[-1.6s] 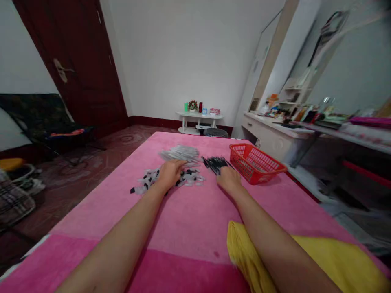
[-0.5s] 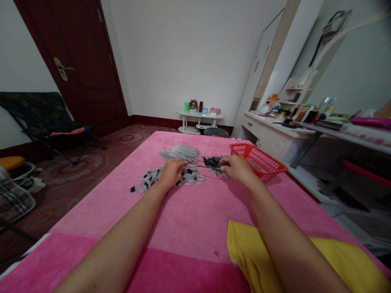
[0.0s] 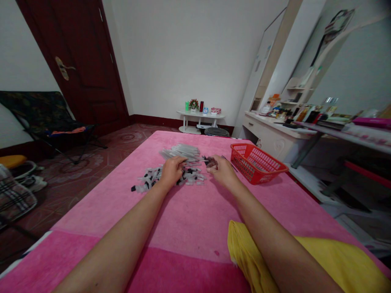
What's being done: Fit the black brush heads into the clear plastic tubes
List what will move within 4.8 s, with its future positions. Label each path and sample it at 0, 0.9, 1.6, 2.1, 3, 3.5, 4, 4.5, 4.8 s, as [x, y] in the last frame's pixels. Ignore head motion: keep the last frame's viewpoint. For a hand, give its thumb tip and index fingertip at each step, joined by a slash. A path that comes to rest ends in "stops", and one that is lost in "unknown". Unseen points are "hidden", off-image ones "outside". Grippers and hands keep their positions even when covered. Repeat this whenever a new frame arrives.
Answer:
clear plastic tube: [188, 160] [170, 156] [170, 156] [173, 156] [191, 164] stops
left hand: [184, 164]/[189, 160] [174, 157]/[177, 154] [174, 158]/[177, 154] [176, 158]/[178, 155] [187, 168]/[193, 164] [189, 170]/[194, 167] stops
right hand: [209, 169]/[206, 162] [194, 180]/[188, 176] [174, 189]/[170, 190] [176, 183]/[176, 183] [204, 168]/[202, 165] [204, 169]/[201, 167] [206, 167]/[204, 171] [204, 165]/[204, 171] [202, 167]/[203, 171]

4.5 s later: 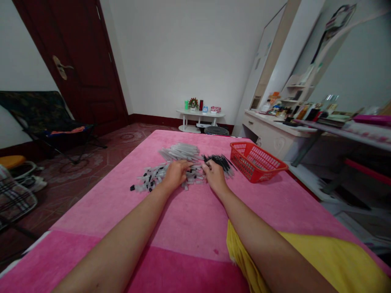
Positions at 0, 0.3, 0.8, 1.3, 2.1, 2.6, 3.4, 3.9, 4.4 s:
clear plastic tube: [194, 165] [193, 164] [195, 165] [195, 166] [189, 162] [178, 151] [176, 155] [181, 159] [185, 157]
small clear cap: hidden hidden hidden hidden [199, 181] [207, 166] [203, 165] [202, 166] [204, 170]
left hand: [187, 169]/[196, 165] [187, 169]/[196, 165] [188, 169]/[197, 167] [188, 169]/[197, 166] [184, 166]/[191, 162] [184, 157]/[183, 153] [185, 153]/[181, 155] [188, 155]/[183, 156] [193, 159]/[186, 158]
right hand: [204, 164]/[204, 170] [202, 165]/[202, 170] [203, 164]/[204, 170] [202, 167]/[203, 174] [198, 185]/[197, 180] [207, 165]/[208, 163] [202, 165]/[204, 165] [201, 168]/[201, 167] [202, 172]/[205, 172]

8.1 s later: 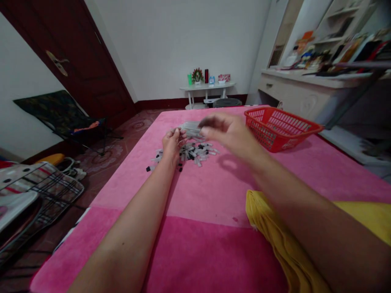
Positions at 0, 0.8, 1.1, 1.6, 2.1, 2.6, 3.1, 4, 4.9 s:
clear plastic tube: [178, 132] [188, 134] [195, 139] hidden hidden hidden hidden hidden hidden
clear plastic tube: hidden hidden hidden hidden hidden [184, 137] [193, 139] [196, 142] [192, 138]
thin black brush insert: hidden hidden hidden hidden hidden [239, 128] [234, 125] [228, 129] [248, 120]
left hand: [179, 128]/[180, 130] [195, 131]/[196, 134] [198, 139]/[201, 139] [201, 145]/[204, 145] [192, 142]/[194, 141] [183, 142]/[191, 137] [195, 139]/[197, 137] [197, 146]/[201, 143] [191, 141]/[194, 137]
right hand: [205, 127]/[200, 127] [206, 149]/[203, 146] [216, 143]/[215, 143] [225, 144]/[228, 143] [229, 143]/[229, 144] [247, 125]/[246, 126] [241, 120]/[240, 124] [239, 121]/[238, 124] [245, 116]/[244, 120]

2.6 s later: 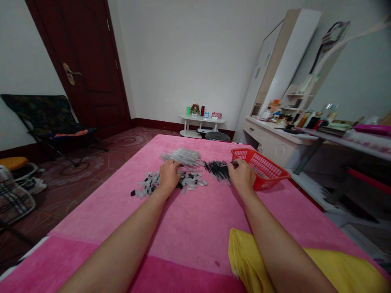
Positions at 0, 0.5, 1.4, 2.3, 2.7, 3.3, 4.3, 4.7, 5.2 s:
clear plastic tube: [178, 165] [185, 169] [188, 171] [185, 167] [185, 167] [192, 166] [163, 151] [171, 154] [188, 165]
thin black brush insert: [226, 165] [222, 163] [217, 166] [233, 161] [232, 158] [208, 165] hidden hidden hidden
left hand: [176, 170]/[183, 166] [187, 169]/[189, 168] [188, 176]/[192, 174] [184, 170]/[187, 167] [183, 170]/[186, 167] [189, 170]/[194, 167] [165, 156]/[167, 152] [170, 159]/[173, 155] [183, 173]/[193, 168]
right hand: [233, 165]/[232, 165] [229, 161]/[227, 163] [227, 161]/[226, 163] [231, 158]/[231, 160] [232, 157]/[232, 160] [214, 163]/[213, 165] [170, 199]/[162, 201] [175, 195]/[168, 197] [209, 172]/[208, 169]

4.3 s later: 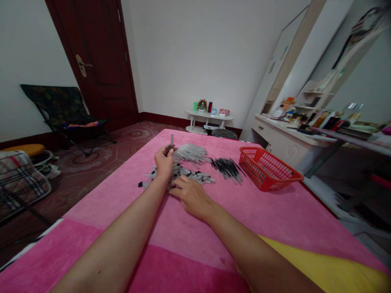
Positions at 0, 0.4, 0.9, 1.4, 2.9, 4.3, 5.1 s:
clear plastic tube: [172, 145] [179, 148] [196, 161] [200, 164] [204, 166] [204, 164] [184, 153]
left hand: [173, 150]/[175, 146] [179, 153]/[181, 149] [191, 168]/[201, 163] [192, 169]/[201, 166] [192, 170]/[202, 167] [194, 167]/[201, 165] [194, 154]/[188, 153]
right hand: [177, 193]/[170, 195] [182, 190]/[175, 191] [218, 169]/[216, 165] [215, 170]/[214, 167] [215, 167]/[214, 171] [215, 166]/[214, 176] [212, 170]/[209, 167]

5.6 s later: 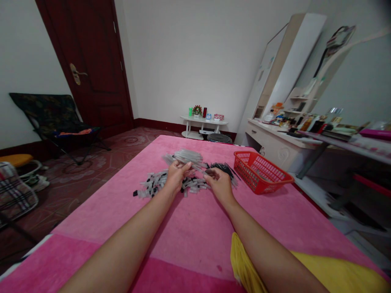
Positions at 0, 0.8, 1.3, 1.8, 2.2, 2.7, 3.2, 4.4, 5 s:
clear plastic tube: [185, 164] [193, 168] [194, 167] [201, 166] [257, 156] hidden hidden hidden hidden
left hand: [193, 163]/[187, 162] [198, 168]/[188, 164] [199, 167]/[191, 164] [202, 166]/[200, 164] [180, 171]/[185, 165] [182, 170]/[185, 168] [182, 174]/[189, 172] [182, 169]/[189, 165] [184, 171]/[192, 168]
right hand: [205, 176]/[204, 172] [207, 174]/[207, 174] [205, 175]/[207, 176] [210, 170]/[210, 175] [260, 161]/[264, 162] [230, 169]/[228, 169] [223, 177]/[220, 175] [226, 175]/[221, 174] [226, 175]/[220, 174]

